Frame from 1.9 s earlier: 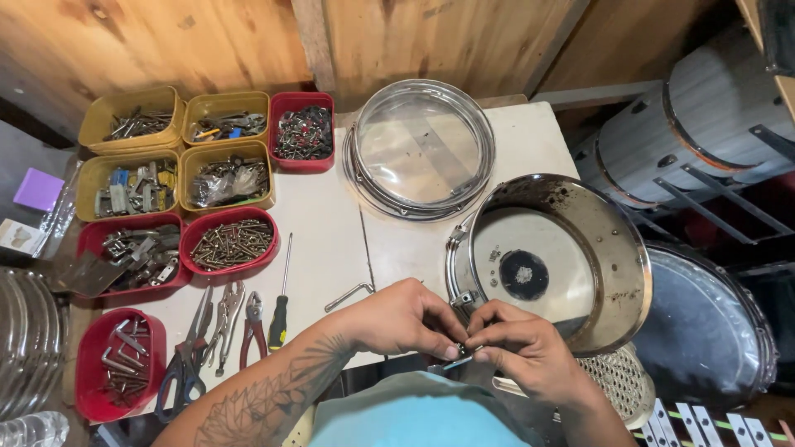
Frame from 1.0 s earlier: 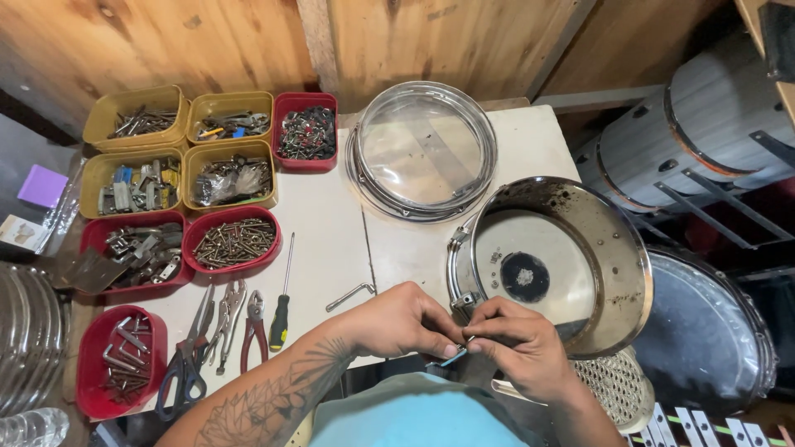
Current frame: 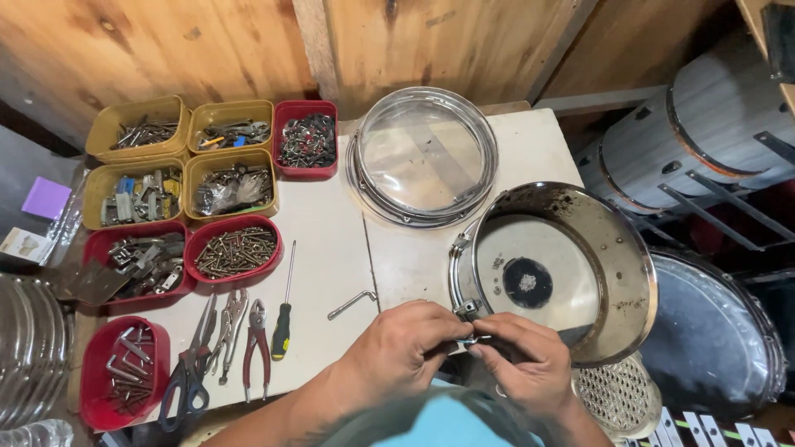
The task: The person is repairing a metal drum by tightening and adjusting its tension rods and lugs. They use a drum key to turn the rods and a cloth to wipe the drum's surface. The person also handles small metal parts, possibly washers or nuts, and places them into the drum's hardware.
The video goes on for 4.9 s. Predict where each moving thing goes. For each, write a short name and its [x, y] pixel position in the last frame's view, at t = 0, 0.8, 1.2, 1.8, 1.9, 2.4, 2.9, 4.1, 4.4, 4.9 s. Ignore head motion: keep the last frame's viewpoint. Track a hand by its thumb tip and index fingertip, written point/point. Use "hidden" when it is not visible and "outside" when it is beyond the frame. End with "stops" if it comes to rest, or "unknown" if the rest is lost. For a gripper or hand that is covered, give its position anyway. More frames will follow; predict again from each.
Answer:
small chrome drum hardware assembly: [462, 340] [470, 351] [472, 355] [472, 368] [473, 371] [476, 371] [474, 370] [469, 384] [468, 381] [472, 373]
left hand: [443, 342]/[472, 328] [459, 353]/[463, 333] [458, 354]/[466, 340] [456, 371]/[457, 364] [452, 372]/[458, 367] [454, 377]/[462, 374] [440, 371]/[471, 373] [451, 381]/[459, 370] [449, 376]/[457, 370] [458, 375]/[464, 359]
right hand: [471, 348]/[474, 327] [493, 360]/[491, 348] [492, 361]/[493, 351] [488, 382]/[489, 359] [490, 386]/[491, 371] [493, 392]/[491, 373] [489, 386]/[484, 370] [489, 394]/[499, 373] [489, 393]/[507, 375] [485, 396]/[519, 372]

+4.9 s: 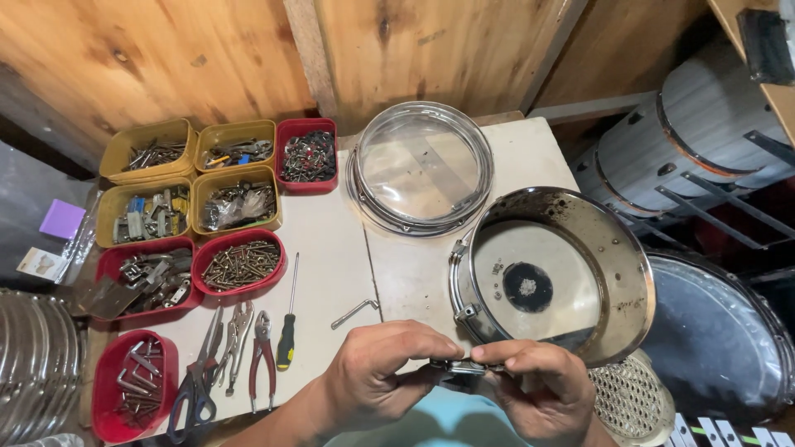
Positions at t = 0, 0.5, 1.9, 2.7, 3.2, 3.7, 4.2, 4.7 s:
small chrome drum hardware assembly: [465, 366] [464, 360] [460, 333] [448, 350] [441, 360] [436, 360] [437, 354] [437, 350]
left hand: [450, 368]/[454, 351] [454, 368]/[460, 342] [448, 350]/[452, 343] [438, 345]/[440, 332] [442, 357]/[436, 319] [432, 352]/[426, 319] [438, 344]/[433, 329] [434, 342]/[431, 322]
right hand: [479, 391]/[510, 365] [477, 384]/[510, 362] [469, 335]/[465, 303] [457, 338]/[440, 327] [448, 347]/[431, 340] [444, 347]/[434, 338] [445, 353]/[446, 333] [445, 349]/[443, 329]

